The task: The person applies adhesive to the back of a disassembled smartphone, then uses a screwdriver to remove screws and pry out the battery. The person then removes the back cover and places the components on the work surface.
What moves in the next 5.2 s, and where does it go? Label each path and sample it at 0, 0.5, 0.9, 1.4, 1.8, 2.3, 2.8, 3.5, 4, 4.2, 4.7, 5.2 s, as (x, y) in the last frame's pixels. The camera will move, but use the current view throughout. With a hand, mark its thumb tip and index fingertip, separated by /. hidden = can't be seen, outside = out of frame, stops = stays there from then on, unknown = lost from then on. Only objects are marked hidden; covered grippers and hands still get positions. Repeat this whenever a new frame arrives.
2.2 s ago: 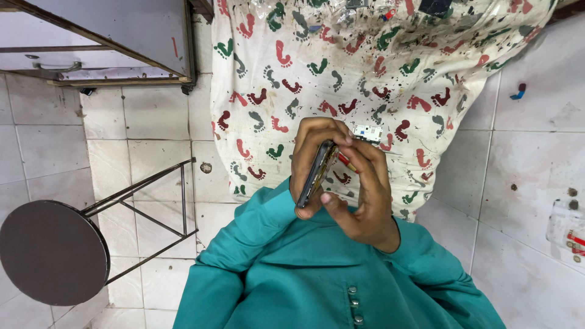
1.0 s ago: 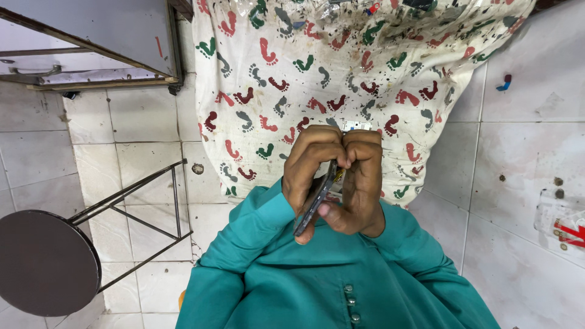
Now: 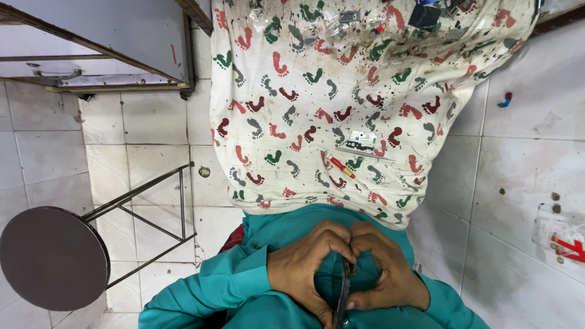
smartphone chassis: (344, 294) (342, 292) (343, 293) (320, 259) (291, 171) (280, 167) (271, 163) (272, 160) (272, 157) (273, 158) (273, 163) (297, 156)
silver battery with yellow edges: (352, 268) (353, 270) (354, 271) (346, 255) (354, 140) (428, 116) hidden hidden hidden (484, 179) (312, 111) (312, 111)
left hand: outside/(345, 256) outside/(345, 254) (323, 328)/(346, 255) (334, 306)/(322, 230) (275, 173)/(311, 142) (260, 161)/(298, 136) (246, 154)/(293, 131) (246, 147)/(298, 131) (247, 144)/(300, 128) (250, 147)/(302, 125) (238, 140)/(302, 128) (263, 126)/(319, 118)
right hand: (349, 306)/(350, 253) (357, 279)/(349, 255) (364, 273)/(355, 259) (346, 266)/(343, 255) (361, 141)/(356, 126) (443, 114)/(447, 90) (386, 144)/(402, 120) (360, 164)/(374, 141) (395, 169)/(412, 143) (447, 159)/(476, 128) (352, 130)/(354, 115) (319, 169)/(319, 166)

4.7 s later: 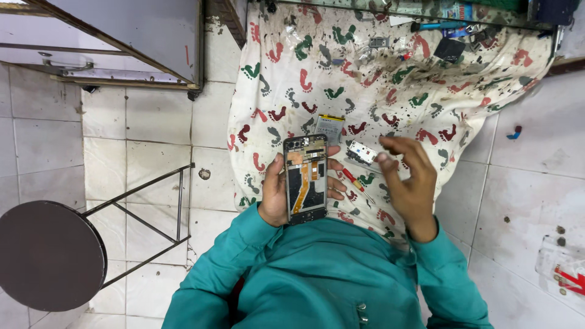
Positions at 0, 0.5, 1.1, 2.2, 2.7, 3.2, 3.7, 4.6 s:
smartphone chassis: (306, 179) (329, 174) (356, 181) (321, 207) (328, 211) (351, 231) (357, 235) (361, 234)
cracked phone display panel: hidden hidden (358, 183) (321, 207) (328, 211) (351, 233) hidden hidden
left hand: (277, 154)/(335, 148) (299, 143)/(353, 140) (363, 195)/(333, 130) (298, 163)/(346, 165) (307, 168)/(352, 171) (334, 188)/(371, 197) (355, 202)/(387, 196) (372, 220)/(377, 213)
right hand: (381, 154)/(385, 141) (349, 189)/(351, 186) (352, 230)/(348, 175) (389, 174)/(391, 167) (381, 178)/(381, 167) (366, 210)/(365, 198) (371, 215)/(363, 205) (369, 214)/(369, 218)

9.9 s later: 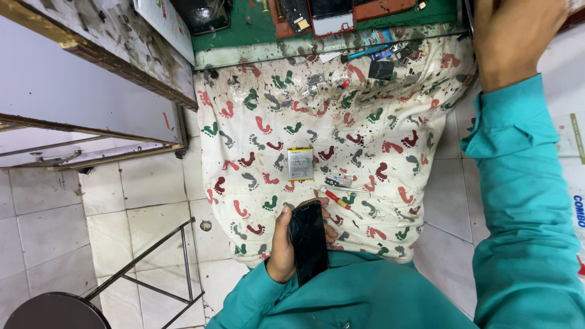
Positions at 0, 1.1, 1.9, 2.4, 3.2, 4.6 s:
smartphone chassis: (308, 242) (310, 244) (320, 256) (334, 265) (343, 254) (329, 209)
cracked phone display panel: (308, 242) (310, 244) (320, 258) (334, 268) hidden hidden
flat metal pry tool: hidden (452, 133) (440, 290) (427, 304) (409, 318) (352, 184)
left hand: (283, 205)/(325, 201) (285, 205)/(326, 201) (282, 217)/(358, 222) (305, 263)/(364, 246) (323, 258)/(357, 242) (315, 197)/(335, 209)
right hand: outside/(501, 0) (508, 117)/(497, 108) (425, 325)/(414, 323) (363, 291)/(372, 280) (367, 288)/(361, 282) (337, 211)/(326, 202)

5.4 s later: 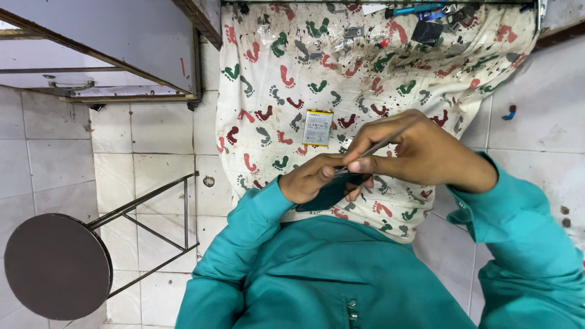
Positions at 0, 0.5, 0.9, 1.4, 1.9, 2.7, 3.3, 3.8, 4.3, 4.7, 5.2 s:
smartphone chassis: (331, 187) (328, 195) (328, 198) (332, 206) (337, 213) (310, 194) (319, 208) (325, 212) (321, 215) (319, 218) (339, 212)
cracked phone display panel: (329, 192) (327, 198) (328, 200) (332, 209) (336, 217) (309, 196) (319, 211) (322, 216) (319, 220) (315, 225) (336, 217)
flat metal pry tool: (379, 146) (423, 216) (422, 214) (418, 220) (456, 240) (361, 169) hidden hidden hidden hidden (335, 180)
metal tweezers: (365, 162) (365, 162) (365, 162) (365, 162) (365, 162) (357, 160) (404, 149) (425, 251) (401, 241) (396, 244) (401, 210)
left hand: (327, 169)/(370, 177) (305, 159)/(362, 171) (307, 161)/(362, 185) (325, 182)/(369, 198) (331, 193)/(382, 199) (280, 168)/(343, 167) (295, 187)/(360, 188) (314, 189)/(370, 192) (316, 190)/(370, 187) (323, 199)/(367, 186) (334, 207)/(362, 216)
right hand: (357, 171)/(349, 163) (366, 196)/(366, 182) (372, 198)/(364, 183) (364, 190)/(358, 180) (382, 230)/(389, 211) (368, 172)/(369, 166) (391, 162)/(393, 154) (378, 235)/(404, 234) (366, 217)/(373, 217) (363, 219)/(372, 223) (370, 216)/(384, 206)

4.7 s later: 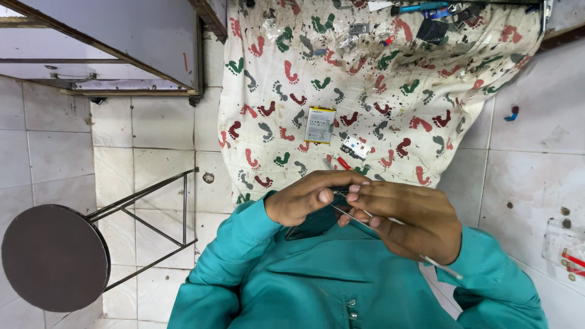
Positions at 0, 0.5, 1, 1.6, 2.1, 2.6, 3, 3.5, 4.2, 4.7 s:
smartphone chassis: (320, 215) (341, 209) (326, 230) (325, 228) (326, 231) (329, 203) (339, 190) (323, 170) (292, 122) (291, 134)
cracked phone display panel: (316, 222) (338, 214) (326, 234) (325, 233) (325, 237) (326, 242) (324, 216) (327, 202) (343, 210) (404, 118)
metal tweezers: (398, 240) (403, 207) (393, 214) (389, 227) (387, 240) (384, 272) (402, 256) (383, 144) (373, 141) (373, 141)
left hand: (325, 196)/(368, 183) (336, 203)/(363, 213) (347, 207)/(362, 228) (349, 194)/(352, 229) (353, 206)/(347, 232) (341, 180)/(365, 196) (331, 178)/(359, 186) (329, 173)/(351, 153) (258, 75)/(291, 62) (265, 94)/(296, 76)
right hand: (364, 215)/(373, 219) (371, 213)/(386, 203) (366, 226)/(367, 218) (364, 233)/(357, 223) (366, 241)/(363, 234) (362, 285)/(365, 277) (370, 260)/(385, 248) (379, 155)/(394, 143) (355, 233)/(362, 228) (405, 148)/(404, 130)

